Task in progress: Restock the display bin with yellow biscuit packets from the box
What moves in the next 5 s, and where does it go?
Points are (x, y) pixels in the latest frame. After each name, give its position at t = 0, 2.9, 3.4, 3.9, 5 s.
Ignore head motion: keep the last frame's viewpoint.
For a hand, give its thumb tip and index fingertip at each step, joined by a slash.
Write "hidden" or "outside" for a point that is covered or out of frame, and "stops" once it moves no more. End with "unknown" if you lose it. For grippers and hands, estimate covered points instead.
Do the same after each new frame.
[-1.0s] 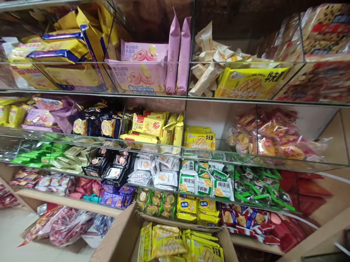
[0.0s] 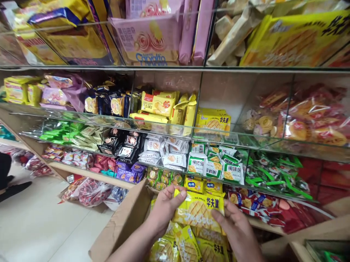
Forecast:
yellow biscuit packet: (199, 212) (211, 124) stops
yellow biscuit packet: hidden hidden hidden (183, 239) (246, 102)
right hand: (213, 209)/(210, 198) (222, 113)/(219, 104) unknown

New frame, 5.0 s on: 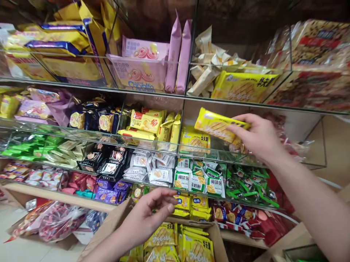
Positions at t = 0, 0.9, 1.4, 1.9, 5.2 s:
yellow biscuit packet: (220, 126) (203, 136) (201, 137) (200, 138) (204, 140)
left hand: (173, 206)/(176, 195) (196, 142)/(202, 130) (198, 143)/(200, 131) (195, 144)/(197, 132) (203, 146)/(202, 133)
right hand: (228, 127)/(229, 123) (195, 146)/(202, 131) (199, 147)/(201, 136) (208, 115)/(196, 129) (227, 244)/(218, 237)

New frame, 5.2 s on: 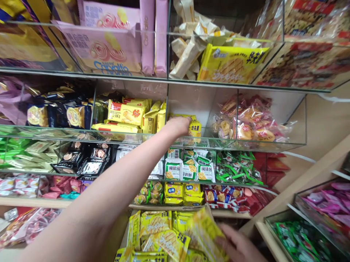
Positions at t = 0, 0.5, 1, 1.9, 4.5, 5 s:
yellow biscuit packet: (191, 129) (184, 131) (184, 131) (184, 131) hidden hidden
yellow biscuit packet: (207, 233) (222, 198) (200, 213) (187, 218) (181, 128) (182, 129)
left hand: (191, 136)/(190, 122) (201, 117)/(207, 110) (202, 225)/(205, 213) (181, 231)/(183, 201) unknown
right hand: (216, 226)/(208, 220) (228, 204)/(222, 191) (211, 209)/(207, 200) (205, 205)/(207, 185) (181, 135)/(189, 118) (180, 135)/(188, 118)

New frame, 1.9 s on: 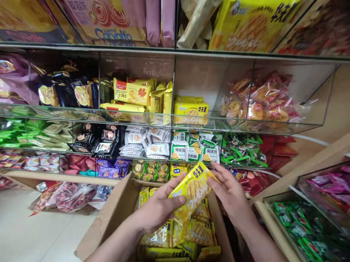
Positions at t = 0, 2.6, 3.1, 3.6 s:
yellow biscuit packet: (191, 190) (187, 110) stops
right hand: (209, 181)/(211, 164) (186, 117)/(195, 101) (186, 118)/(194, 101) (189, 98)/(195, 93)

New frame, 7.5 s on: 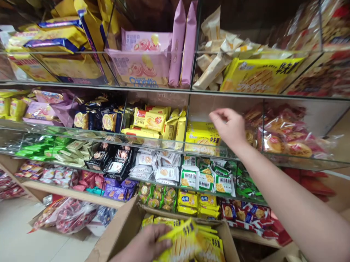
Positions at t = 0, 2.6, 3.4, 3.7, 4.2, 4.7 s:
yellow biscuit packet: (180, 244) (198, 138) (205, 141) stops
yellow biscuit packet: hidden hidden outside (192, 229) (201, 220) (246, 165)
right hand: (212, 113)/(213, 113) (199, 135)/(193, 134) (237, 139)/(232, 137) (210, 242)/(205, 217) (216, 238)/(208, 225) (260, 182)/(259, 162)

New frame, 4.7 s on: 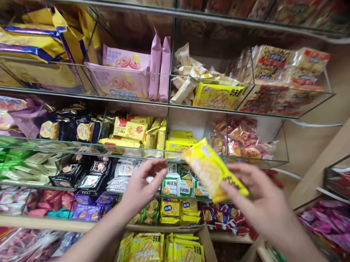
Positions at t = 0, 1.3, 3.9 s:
yellow biscuit packet: (213, 171) (207, 147) (207, 145)
right hand: (223, 184)/(223, 167) (203, 135)/(202, 134) (195, 251)/(197, 229)

